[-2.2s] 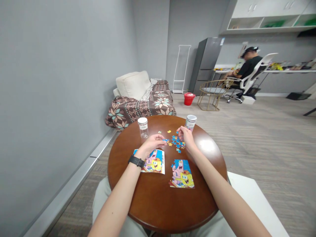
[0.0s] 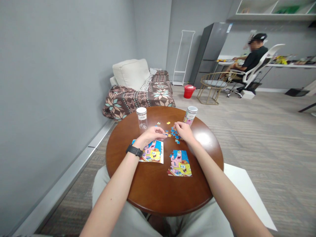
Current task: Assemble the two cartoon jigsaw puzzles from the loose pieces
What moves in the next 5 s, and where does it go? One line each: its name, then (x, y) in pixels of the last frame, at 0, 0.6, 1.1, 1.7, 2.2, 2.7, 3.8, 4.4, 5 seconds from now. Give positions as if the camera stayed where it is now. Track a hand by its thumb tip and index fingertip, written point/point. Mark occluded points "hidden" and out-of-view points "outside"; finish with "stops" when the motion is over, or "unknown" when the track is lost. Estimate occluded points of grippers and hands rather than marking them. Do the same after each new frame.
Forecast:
blue puzzle piece: (166, 134) (167, 133) (166, 133) (166, 133) (166, 134) (165, 140) stops
reddish multicolored puzzle piece: (175, 126) (174, 126) (175, 126) (175, 126) (175, 126) (174, 127) (180, 127) (190, 139) (190, 139)
left hand: (168, 138)/(164, 135) (169, 137)/(166, 135) (167, 133)/(165, 132) (169, 137)/(167, 136) (168, 138)/(166, 136) (168, 137)/(166, 134) (162, 141)/(163, 135) (160, 138)/(162, 135) (163, 140)/(165, 141)
right hand: (175, 123)/(174, 130) (175, 123)/(174, 130) (175, 124)/(174, 130) (175, 123)/(174, 130) (175, 124)/(174, 131) (174, 125)/(173, 131) (182, 124)/(180, 129) (190, 126)/(191, 129) (182, 127)/(182, 132)

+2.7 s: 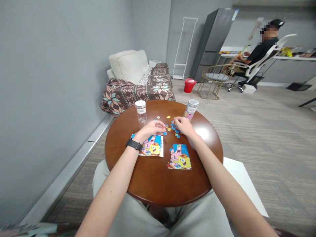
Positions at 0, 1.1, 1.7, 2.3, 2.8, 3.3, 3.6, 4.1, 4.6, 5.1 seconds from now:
reddish multicolored puzzle piece: (174, 120) (180, 121) (190, 133) (190, 133) hidden hidden hidden hidden hidden hidden
left hand: (168, 131)/(165, 128) (162, 135)/(162, 129) (160, 132)/(161, 129) (163, 134)/(165, 135) (163, 132)/(166, 132) stops
right hand: (174, 119)/(173, 125) (182, 118)/(180, 123) (191, 120)/(191, 123) (182, 121)/(182, 126) (184, 127)/(181, 124) (180, 127)/(179, 125) (182, 128)/(178, 125) (181, 128)/(178, 126) (179, 127)/(178, 127) (177, 126)/(177, 125)

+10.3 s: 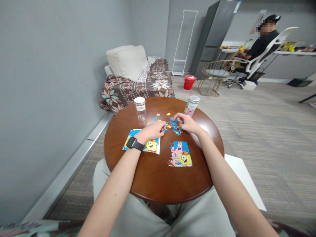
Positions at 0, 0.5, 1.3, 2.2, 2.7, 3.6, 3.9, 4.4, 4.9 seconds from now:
light blue puzzle piece: (155, 118) (155, 118) (155, 118) (155, 118) (163, 125) stops
left hand: (162, 132)/(164, 132) (161, 131)/(165, 131) (163, 131)/(164, 133) (164, 131)/(165, 132) (165, 126)/(164, 126) (166, 124)/(164, 124) (166, 123)/(163, 123) stops

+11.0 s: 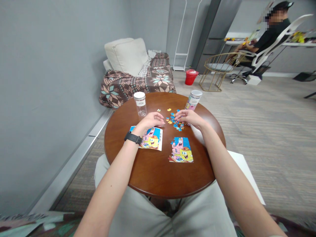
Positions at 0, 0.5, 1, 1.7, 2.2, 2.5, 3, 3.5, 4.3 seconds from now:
light blue puzzle piece: (164, 120) (164, 121) (164, 123) (164, 124) (163, 125) (163, 125) (162, 127) (163, 125) (163, 123)

